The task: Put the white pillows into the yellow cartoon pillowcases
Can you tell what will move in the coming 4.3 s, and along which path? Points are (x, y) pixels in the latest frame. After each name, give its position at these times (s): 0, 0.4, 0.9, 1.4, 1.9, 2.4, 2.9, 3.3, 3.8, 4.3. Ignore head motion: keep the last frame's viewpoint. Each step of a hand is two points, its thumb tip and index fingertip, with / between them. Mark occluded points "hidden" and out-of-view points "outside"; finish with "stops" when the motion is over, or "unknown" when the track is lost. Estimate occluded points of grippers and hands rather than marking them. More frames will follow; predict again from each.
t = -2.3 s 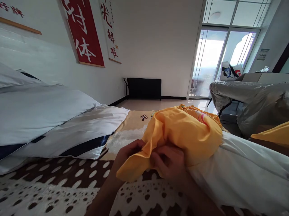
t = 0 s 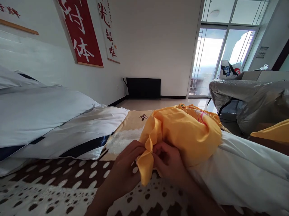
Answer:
left hand: (147, 164)/(148, 160) (148, 167)/(143, 163) (145, 167)/(138, 164) (148, 164)/(145, 167) (147, 167)/(144, 168) (146, 163)/(142, 165) (147, 162)/(142, 164) (148, 161)/(144, 166) (145, 166)/(147, 163) (151, 178)/(150, 158)
right hand: (151, 155)/(152, 157) (151, 160)/(151, 163) (151, 158)/(151, 162) (149, 161)/(148, 164) (150, 161)/(151, 163) (149, 165)/(153, 168) (149, 165)/(151, 169) (152, 165)/(151, 167) (154, 161)/(153, 163) (152, 158)/(152, 160)

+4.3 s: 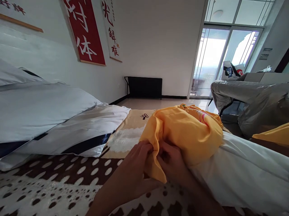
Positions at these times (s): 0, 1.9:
yellow cartoon pillowcase: (182, 136) (173, 135)
left hand: (154, 177)/(153, 156) (116, 141)/(112, 147)

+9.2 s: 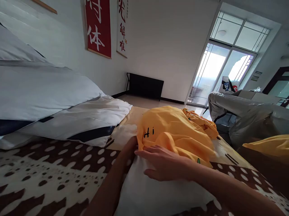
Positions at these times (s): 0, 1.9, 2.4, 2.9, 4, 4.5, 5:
yellow cartoon pillowcase: (172, 133) (166, 152) (161, 148) (162, 148) (169, 143) (163, 142) (162, 142)
white pillow with navy stripe: (163, 186) (198, 171) (194, 167) (182, 156) stops
right hand: (146, 171)/(137, 154) (186, 144)/(183, 133) (190, 143)/(186, 138) (194, 148)/(191, 146) (197, 168)/(194, 172) (200, 145)/(196, 147) (198, 163)/(186, 148)

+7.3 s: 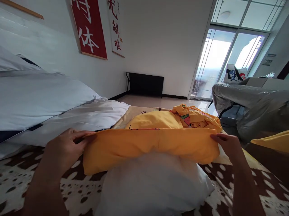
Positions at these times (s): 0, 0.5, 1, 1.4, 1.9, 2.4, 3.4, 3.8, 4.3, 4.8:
yellow cartoon pillowcase: (153, 137) (153, 130) (155, 129) (154, 129) (151, 125) stops
white pillow with navy stripe: (154, 180) (154, 180) (154, 180) (154, 180) (157, 171) (158, 164) (152, 151) (158, 145) (155, 143) (160, 147)
right hand: (210, 136)/(212, 137) (218, 130)/(220, 122) (188, 138)/(188, 135) (189, 141)/(189, 136) (184, 154)/(192, 161) (213, 175)/(180, 145) (181, 140)/(184, 138) (192, 133)/(194, 132) (203, 136)/(202, 130) (203, 145)/(197, 137)

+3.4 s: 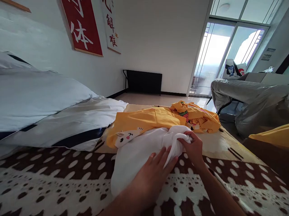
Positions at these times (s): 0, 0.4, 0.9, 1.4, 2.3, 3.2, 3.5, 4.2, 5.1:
white pillow with navy stripe: (147, 150) (153, 144) (149, 142) (153, 146) (146, 150) (149, 150) (150, 148) (149, 148) (156, 164)
left hand: (155, 185)/(176, 157) (123, 158)/(140, 140) (105, 131)/(109, 130) (103, 133)/(109, 137) (157, 164)/(166, 164) (158, 159)/(163, 160) (160, 161)/(163, 161) (165, 161)/(163, 166) (156, 152)/(148, 163)
right hand: (178, 137)/(182, 136) (190, 130)/(193, 129) (201, 133)/(200, 127) (201, 141)/(195, 134) (168, 176)/(157, 179) (166, 161)/(166, 164) (164, 163)/(166, 167) (164, 165)/(166, 176) (185, 148)/(187, 144)

